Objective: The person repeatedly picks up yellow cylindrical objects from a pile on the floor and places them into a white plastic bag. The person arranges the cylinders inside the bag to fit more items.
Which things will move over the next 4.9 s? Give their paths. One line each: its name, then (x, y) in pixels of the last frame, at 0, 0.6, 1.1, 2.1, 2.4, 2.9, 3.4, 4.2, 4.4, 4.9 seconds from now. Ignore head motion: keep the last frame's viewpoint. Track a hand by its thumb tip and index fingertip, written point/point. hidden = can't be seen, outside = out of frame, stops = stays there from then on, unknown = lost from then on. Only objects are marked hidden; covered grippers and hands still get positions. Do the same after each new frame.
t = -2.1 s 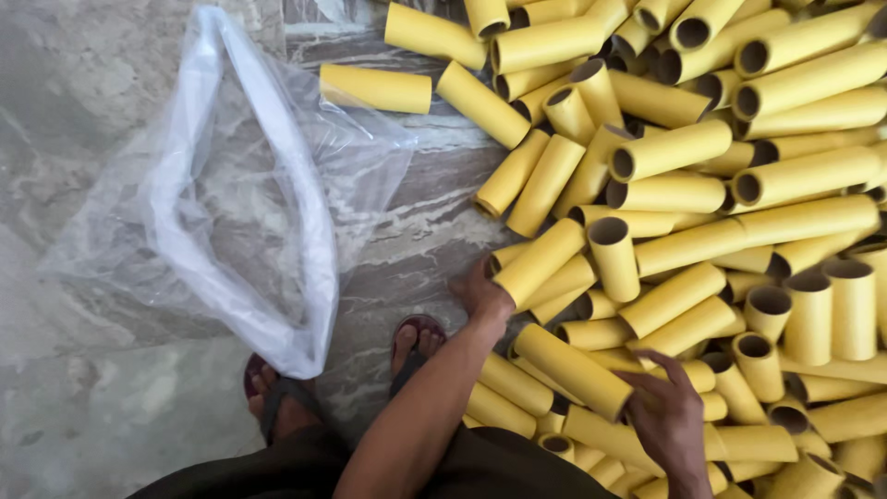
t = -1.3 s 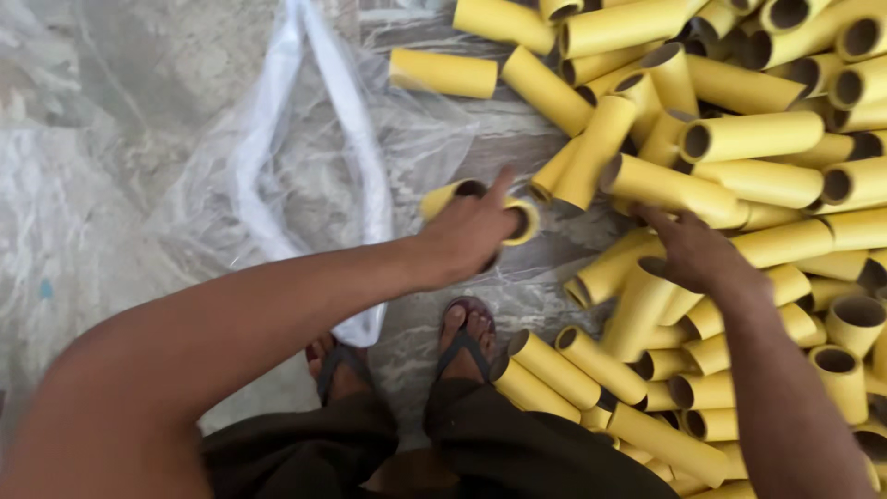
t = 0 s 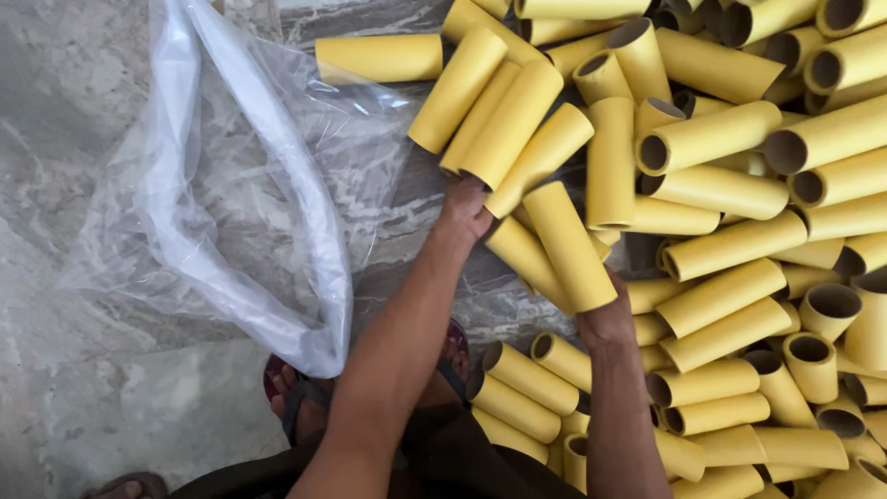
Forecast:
white translucent plastic bag: (243, 194) (243, 194) (243, 194) (169, 212) (91, 272) (112, 235) (89, 250) (27, 293) (27, 293) (66, 274)
bunch of yellow tubes: (510, 132) (438, 271) (437, 275) (288, 297) (288, 297) (288, 297) (288, 297) hidden hidden hidden
bunch of yellow tubes: (557, 252) (590, 302) (549, 333) outside outside outside outside stops
yellow cardboard tube: hidden hidden hidden outside outside outside outside outside outside (140, 191)
yellow cardboard tube: hidden hidden hidden (129, 402) (129, 402) (129, 402) (129, 402) (195, 338) outside (159, 178)
left hand: (489, 159)/(488, 144) (434, 296)/(443, 288) (425, 324)/(451, 288) (86, 301)/(16, 274) outside (98, 294)/(37, 240) (36, 302)/outside (226, 361)/(223, 343) (59, 339)/outside (215, 228)/(214, 204)
right hand: (585, 270)/(579, 256) (611, 286)/(605, 270) (569, 302)/(550, 283) (189, 296)/(171, 283) (104, 336)/(62, 329) (140, 255)/(86, 198) (182, 244)/(127, 186) (186, 160)/(168, 145) (147, 205)/(136, 192) (296, 197)/(279, 168)

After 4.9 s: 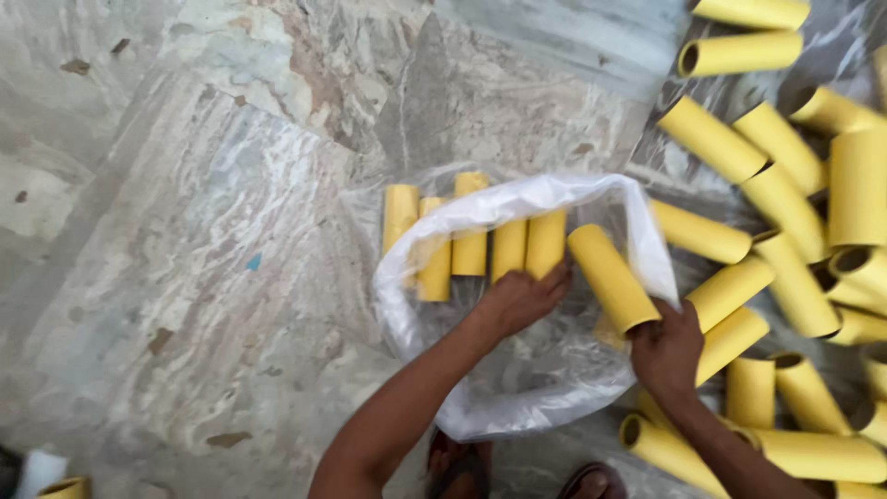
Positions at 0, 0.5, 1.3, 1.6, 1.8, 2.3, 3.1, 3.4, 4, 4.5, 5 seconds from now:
white translucent plastic bag: (524, 298) (428, 322) (495, 340) (496, 348) (467, 343) stops
bunch of yellow tubes: (455, 238) (363, 277) (451, 292) (430, 281) (430, 281) (408, 264) (409, 274) (410, 283) (411, 277) (409, 272) (398, 259)
yellow cardboard tube: (613, 279) (579, 321) (579, 321) (579, 321) (579, 321) hidden hidden hidden hidden hidden hidden
yellow cardboard tube: (546, 238) (486, 266) (533, 299) (523, 300) (509, 289) hidden hidden hidden hidden hidden hidden
left hand: (545, 293)/(560, 277) (459, 337)/(491, 266) (419, 334)/(421, 287) (510, 381)/(525, 333) (508, 377)/(533, 329) (445, 316)/(468, 267) (456, 337)/(432, 281) (485, 344)/(454, 281) (425, 337)/(403, 286) (408, 330)/(428, 297) (454, 333)/(469, 293)
right hand: (640, 323)/(642, 294) (543, 316)/(555, 259) (710, 351)/(693, 346) (617, 372)/(625, 296) (615, 344)/(611, 317) (521, 363)/(490, 317) (549, 327)/(578, 285) (537, 321)/(576, 271) (535, 325)/(568, 271) (536, 324)/(566, 268) (545, 330)/(576, 275)

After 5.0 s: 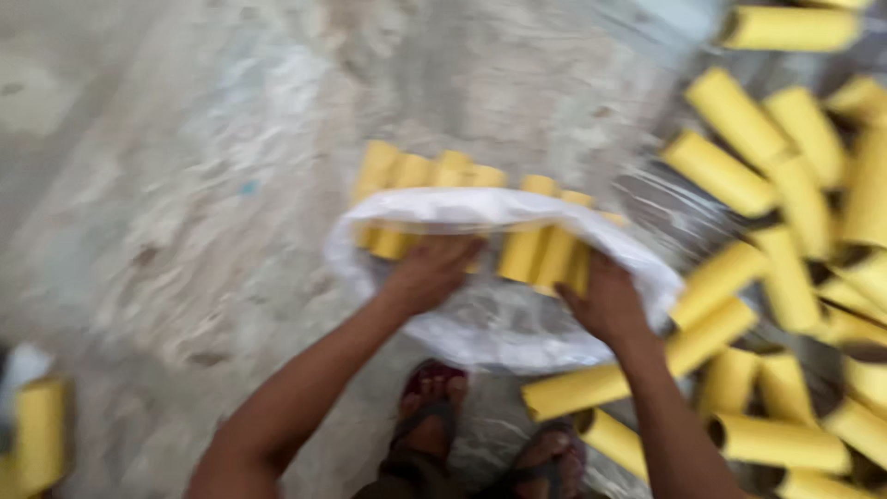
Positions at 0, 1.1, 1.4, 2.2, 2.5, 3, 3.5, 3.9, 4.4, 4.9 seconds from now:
white translucent plastic bag: (502, 274) (476, 262) (499, 262) (476, 276) (486, 269) (474, 246) stops
bunch of yellow tubes: (423, 205) (407, 156) stops
yellow cardboard tube: (577, 391) (577, 391) (620, 386) (585, 385) (624, 291) (664, 245) stops
bunch of yellow tubes: hidden hidden hidden hidden hidden (665, 465) outside (674, 456) (708, 443) (743, 403)
bunch of yellow tubes: hidden hidden hidden hidden hidden (732, 332) (738, 401) outside outside outside
left hand: (471, 285)/(490, 246) (565, 313)/(583, 251) (544, 414)/(581, 371) (525, 405)/(558, 361) (602, 325)/(617, 292) (590, 426)/(609, 407) (580, 498)/(665, 498) (651, 433)/(672, 425) (724, 390)/(748, 388) (727, 376)/(745, 364)
right hand: (563, 289)/(601, 237) (587, 321)/(615, 259) (575, 415)/(618, 347) (654, 304)/(671, 291) (666, 311)/(686, 287) (679, 365)/(712, 325) (792, 430)/(796, 408) outside outside outside

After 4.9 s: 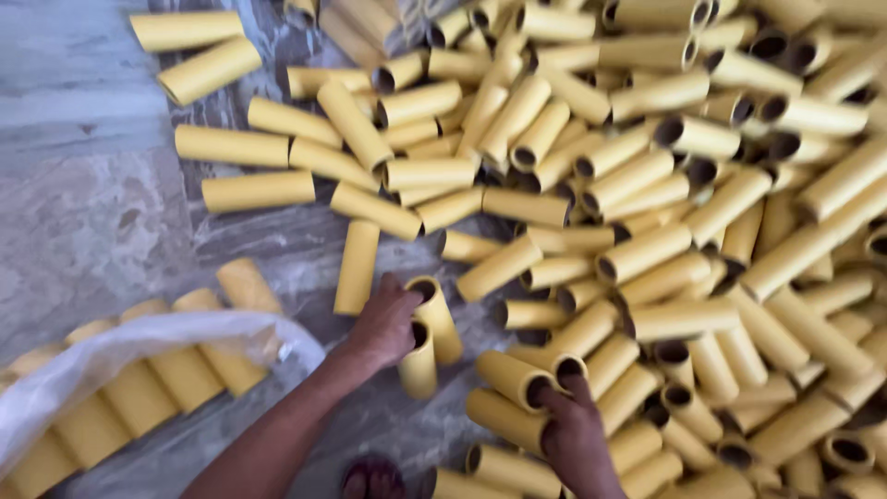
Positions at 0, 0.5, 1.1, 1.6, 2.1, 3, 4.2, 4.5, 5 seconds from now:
white translucent plastic bag: (146, 409) (146, 409) (146, 409) (146, 409) (146, 409) (83, 448) (137, 445) (110, 449) (124, 446)
bunch of yellow tubes: (430, 337) (369, 356) (367, 382) (87, 431) (19, 480) outside outside stops
bunch of yellow tubes: (524, 392) (483, 372) (505, 370) (260, 386) (104, 399) (31, 474) (70, 473) outside (151, 418)
left hand: (405, 332)/(409, 313) (373, 391)/(377, 383) (289, 411)/(299, 390) outside outside outside outside outside outside/(112, 456)
right hand: (554, 412)/(536, 387) (500, 418)/(487, 401) (523, 395)/(514, 375) (271, 418)/(261, 397) outside outside (151, 426)/(143, 383) (161, 373)/(150, 346) (194, 439)/(205, 387)

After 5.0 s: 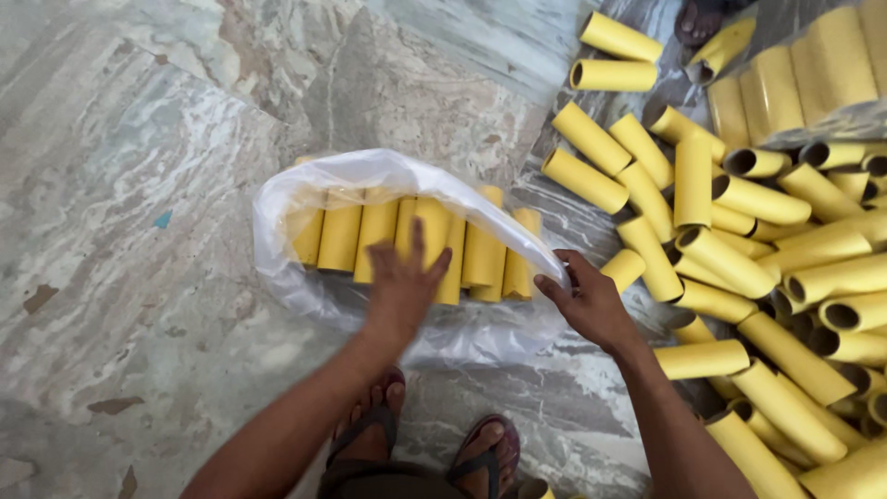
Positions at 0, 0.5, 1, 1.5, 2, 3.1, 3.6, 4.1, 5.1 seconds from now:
bunch of yellow tubes: hidden (576, 177) (576, 177) (590, 168) (604, 141) (650, 263) (552, 338) (539, 347) (735, 310)
bunch of yellow tubes: hidden (618, 269) (644, 290) (690, 313) (630, 340) (697, 377) (652, 443) (745, 440) (655, 449)
left hand: (422, 286)/(448, 253) (516, 286)/(517, 261) (599, 130)/(631, 112) (613, 140)/(635, 127) (626, 107)/(642, 100) (667, 254)/(678, 257) (566, 358)/(577, 356) (552, 363)/(565, 358) (705, 291)/(703, 286)
right hand: (536, 285)/(548, 260) (542, 279)/(557, 247) (644, 341)/(655, 300) (712, 354)/(714, 322) (657, 372)/(643, 348) (740, 409)/(743, 377) (658, 479)/(677, 469) (717, 455)/(713, 431) (630, 476)/(622, 445)

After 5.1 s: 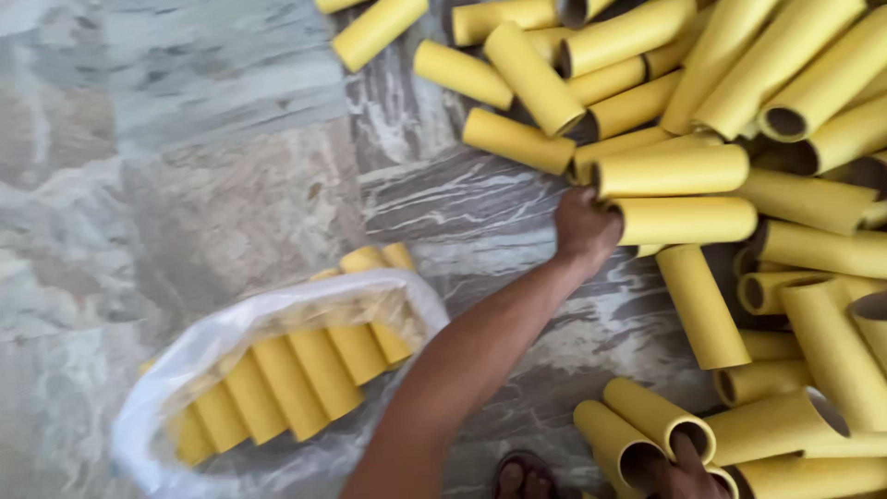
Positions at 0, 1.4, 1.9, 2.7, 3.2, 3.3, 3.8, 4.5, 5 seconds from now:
white translucent plastic bag: (277, 388) (277, 388) (256, 409) (169, 472) (205, 427) (210, 421) (257, 368) (243, 394) (272, 359)
bunch of yellow tubes: (672, 197) (215, 423) (183, 458) (150, 466) (194, 418) stops
bunch of yellow tubes: (644, 437) (232, 413) outside outside (198, 440) (264, 391) (283, 402) (315, 320) (288, 367)
left hand: (610, 215)/(608, 208) outside/(253, 483) (69, 455)/(59, 448) outside outside/(225, 463) (295, 449)/(294, 391) (342, 442)/(339, 398) (413, 368)/(405, 328) (155, 300)/(157, 289)
right hand: (648, 465)/(621, 434) (362, 497)/(333, 452) outside outside (294, 360)/(287, 319) (361, 324)/(362, 278) (403, 281)/(410, 263) (404, 323)/(415, 264) (301, 380)/(301, 316)

